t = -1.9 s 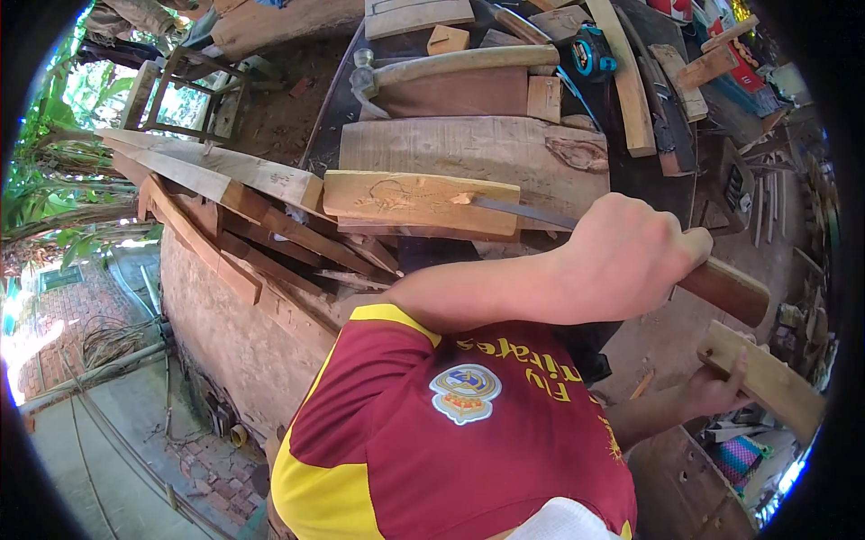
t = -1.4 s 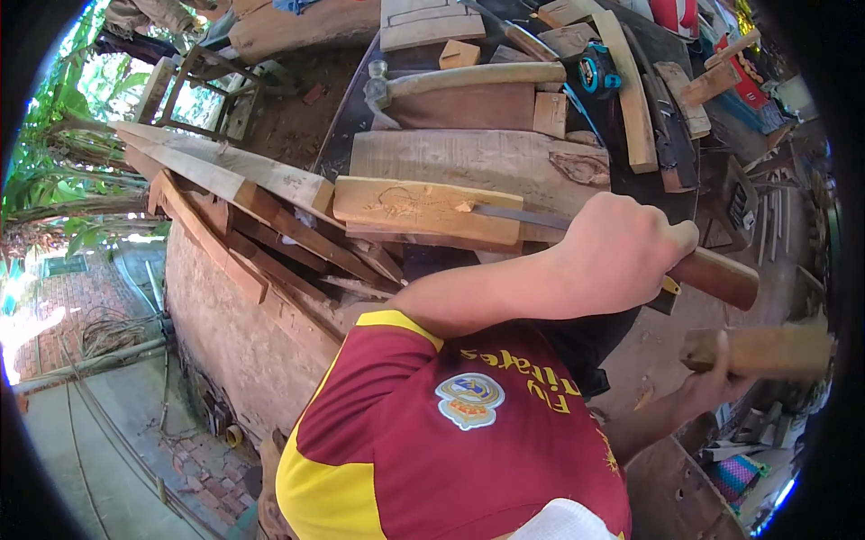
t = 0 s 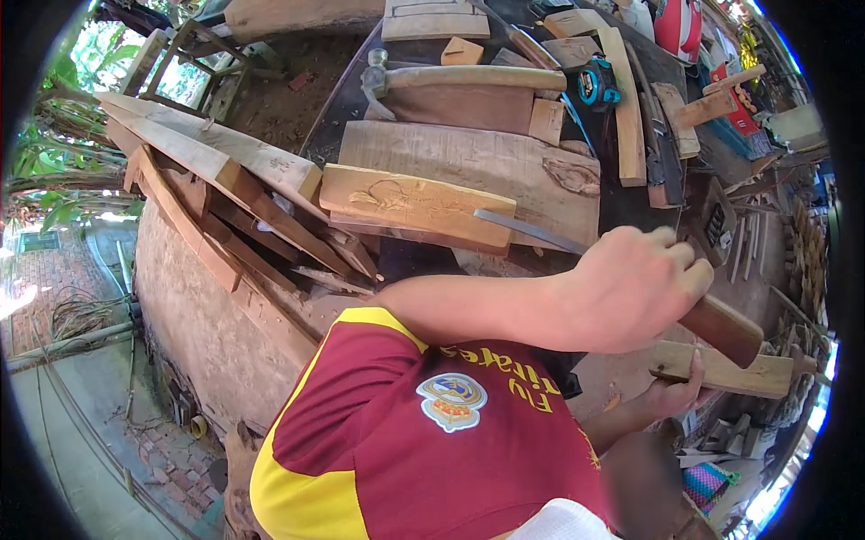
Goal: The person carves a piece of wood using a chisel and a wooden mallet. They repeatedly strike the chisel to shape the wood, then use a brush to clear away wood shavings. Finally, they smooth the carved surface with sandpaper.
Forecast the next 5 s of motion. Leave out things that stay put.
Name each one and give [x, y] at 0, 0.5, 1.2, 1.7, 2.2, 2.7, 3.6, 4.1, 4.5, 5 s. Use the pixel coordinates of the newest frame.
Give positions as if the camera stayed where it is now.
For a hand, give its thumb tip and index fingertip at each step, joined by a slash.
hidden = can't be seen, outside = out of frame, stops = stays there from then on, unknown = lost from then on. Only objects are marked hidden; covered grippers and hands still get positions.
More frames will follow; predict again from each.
wooden-handled chisel: [624, 270] [638, 267] [642, 249] [632, 245] [630, 238] [629, 244] [630, 240] [629, 239] [628, 235] [623, 232]
wooden block mallet: [723, 370] [756, 396] [783, 402] [777, 409] [775, 384] [763, 386] [733, 362] [742, 360] [741, 352] [737, 336]
left hand: [671, 301]/[684, 278] [656, 299]/[671, 266] [669, 286]/[677, 258] [669, 279]/[673, 260] [666, 274]/[672, 252] [661, 272]/[668, 251] [661, 261]/[662, 241] stops
right hand: [699, 358]/[718, 357] [732, 370]/[763, 377] [767, 378]/[792, 382] [764, 374]/[785, 394] [764, 361]/[779, 362] [750, 361]/[769, 363] [725, 334]/[753, 345] [732, 337]/[756, 350] [734, 332]/[754, 335] [723, 320]/[749, 326]

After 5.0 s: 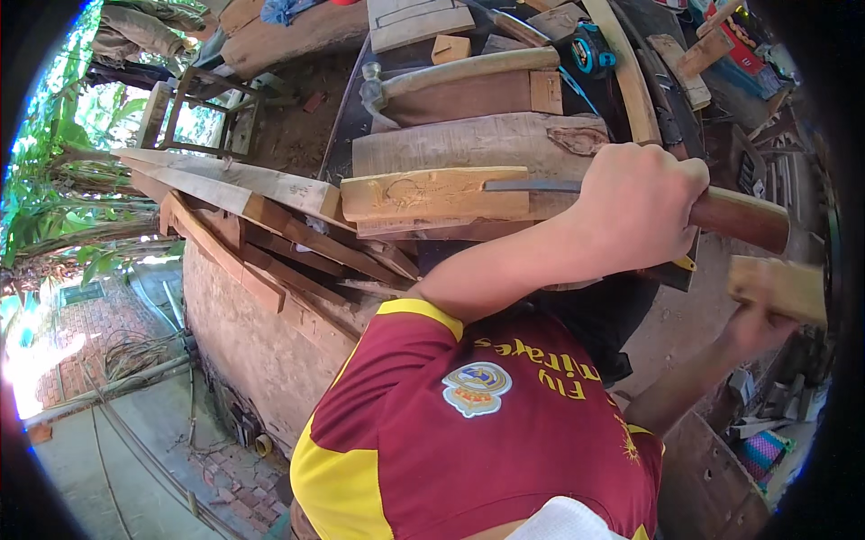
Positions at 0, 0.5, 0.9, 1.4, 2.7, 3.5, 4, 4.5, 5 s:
wooden-handled chisel: [638, 197] [636, 194] [633, 192] [630, 190] [627, 182] [626, 182] [622, 179] [620, 181] [617, 185]
wooden block mallet: [778, 289] [789, 246] [774, 271] [783, 232] [770, 219] [775, 258] [763, 219] [749, 209] [762, 216]
left hand: [676, 216]/[673, 197] [679, 214]/[676, 195] [678, 215]/[676, 195] [675, 212]/[673, 192] [670, 204]/[664, 184] [667, 205]/[666, 185] [665, 204]/[662, 183] stops
right hand: [762, 273]/[789, 276] [748, 267]/[782, 270] [749, 261]/[771, 256] [741, 250]/[772, 248] [728, 243]/[754, 239] [740, 246]/[765, 244] [720, 248]/[755, 241] [709, 250]/[736, 238] [730, 261]/[758, 254]

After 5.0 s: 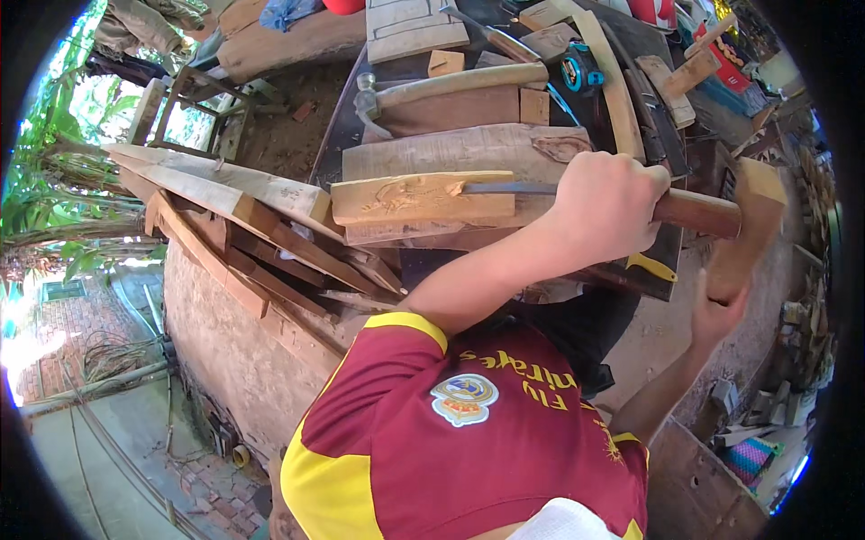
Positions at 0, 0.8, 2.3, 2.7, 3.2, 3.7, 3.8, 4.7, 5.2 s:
wooden-handled chisel: [604, 197] [600, 190] [576, 179] [620, 204] [614, 197] [613, 187] [613, 179] [606, 184] [604, 178]
wooden block mallet: [746, 229] [737, 229] [721, 286] [743, 319] [759, 330] [784, 343] [789, 347] [784, 262] [791, 278]
left hand: [647, 219]/[643, 199] [637, 213]/[635, 195] [620, 201]/[614, 185] [661, 235]/[660, 215] [656, 218]/[652, 203] [656, 205]/[649, 187] [656, 198]/[648, 181] [653, 204]/[647, 187] [648, 197]/[640, 181]
right hand: [713, 274]/[742, 266] [696, 263]/[732, 256] [686, 291]/[709, 287] [709, 313]/[730, 316] [725, 318]/[742, 324] [752, 317]/[774, 323] [765, 314]/[783, 321] [732, 268]/[764, 263] [759, 262]/[784, 260]

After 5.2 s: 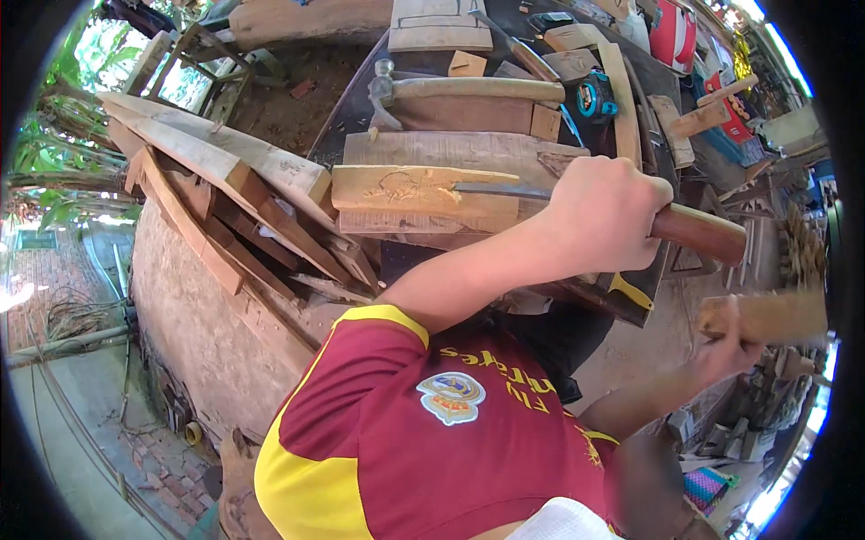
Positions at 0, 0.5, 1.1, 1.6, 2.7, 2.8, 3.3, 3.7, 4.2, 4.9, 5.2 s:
wooden-handled chisel: [604, 205] [603, 200] [599, 200] [599, 193] [597, 193] [591, 188] [591, 191] [586, 193] [585, 190] [577, 204] [586, 187]
wooden block mallet: [762, 317] [761, 311] [753, 277] [730, 243] [759, 307] [730, 240] [743, 235] [702, 225] [661, 321] [645, 319] [668, 329]
left hand: [642, 228]/[638, 213] [641, 223]/[635, 210] [638, 221]/[632, 206] [637, 226]/[634, 213] [635, 214]/[630, 203] [635, 213]/[629, 200] [637, 220]/[630, 201] [636, 218]/[632, 200] [622, 208]/[618, 195] [610, 224]/[609, 210] [615, 203]/[611, 191]
right hand: [733, 300]/[757, 301] [732, 292]/[743, 291] [708, 276]/[739, 279] [681, 272]/[716, 266] [706, 281]/[733, 270] [687, 275]/[719, 267] [693, 271]/[725, 262] [666, 276]/[699, 262] [634, 326]/[647, 303] [611, 329]/[630, 308] [639, 336]/[662, 318]

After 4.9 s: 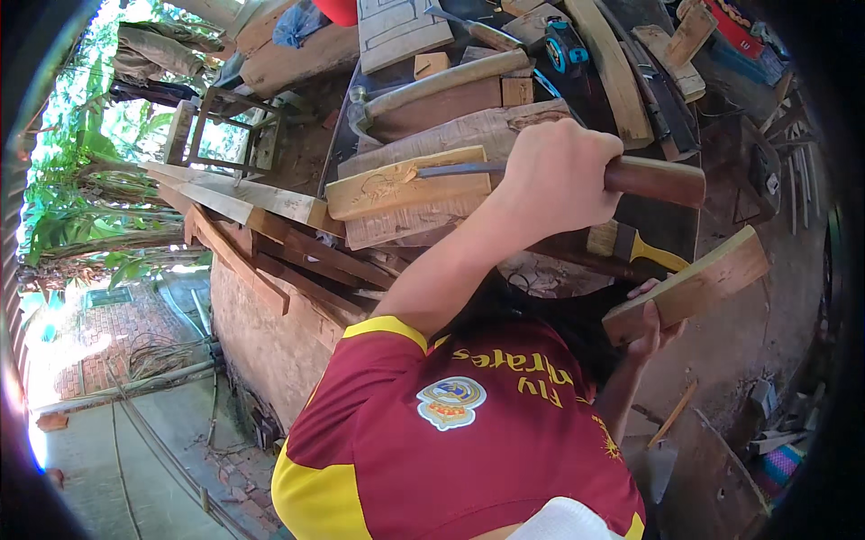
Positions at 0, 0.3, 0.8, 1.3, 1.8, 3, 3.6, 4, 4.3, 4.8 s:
wooden-handled chisel: [562, 169] [560, 148] [568, 136] [554, 137] [549, 134] [550, 153] [561, 148] [550, 128] [554, 135] [586, 215]
wooden block mallet: [689, 286] [716, 294] [775, 226] [725, 140] [722, 146] [714, 202] [714, 217] [736, 226] [806, 266] [733, 206]
carved yellowish wood piece: [408, 182] [408, 182] [408, 182] [408, 182] [408, 182] [408, 182] [408, 182] [408, 182] [408, 182] [423, 194]
left hand: [607, 182]/[600, 166] [599, 156]/[590, 143] [605, 137]/[592, 128] [602, 132]/[591, 121] [595, 144]/[587, 132] [601, 170]/[592, 157] [617, 170]/[608, 156] [605, 139]/[595, 127] [603, 144]/[592, 134] [630, 251]/[626, 231]
right hand: [650, 302]/[672, 275] [682, 308]/[709, 282] [754, 236]/[779, 231] [708, 202]/[742, 186] [695, 210]/[741, 185] [672, 236]/[708, 212] [670, 247]/[713, 225] [697, 255]/[730, 241] [766, 234]/[794, 249] [666, 248]/[714, 229]

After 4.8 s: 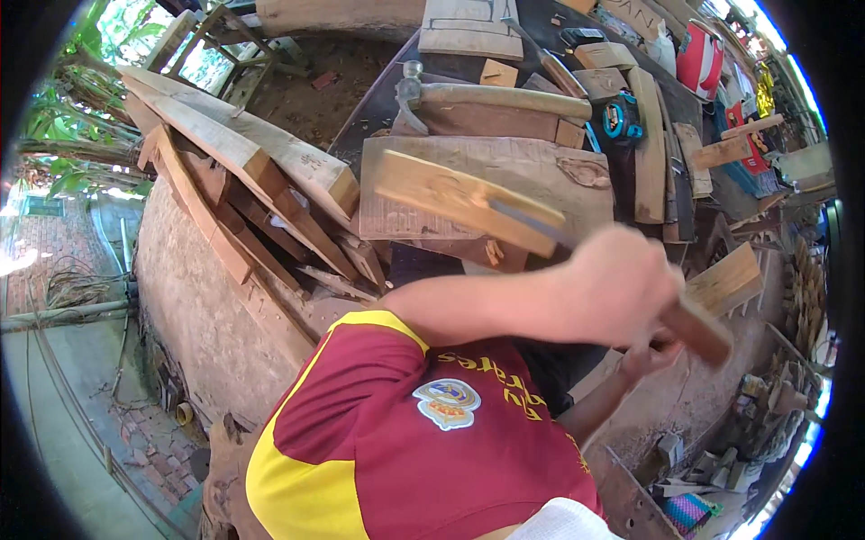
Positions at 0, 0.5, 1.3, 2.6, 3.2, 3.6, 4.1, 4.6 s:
wooden-handled chisel: [612, 273] [628, 251] [605, 222] [510, 195] [603, 240] [585, 265] [490, 352] [428, 306]
wooden block mallet: [705, 293] [689, 281] [752, 361] [696, 262] [702, 253] [695, 247] [655, 231] [641, 214]
carved yellowish wood piece: [468, 201] [481, 208] [446, 197] stops
left hand: [641, 313]/[641, 297] [656, 286]/[656, 268] [634, 248]/[631, 235] [568, 219]/[562, 206] [648, 284]/[645, 262] [627, 314]/[627, 294] [502, 380]/[510, 365] [457, 320]/[448, 305]
right hand: [642, 309]/[682, 305] [628, 310]/[670, 309] [732, 329]/[747, 340] [648, 290]/[693, 286] [642, 291]/[686, 281] [636, 291]/[674, 283] [628, 274]/[667, 264] [625, 262]/[664, 249]

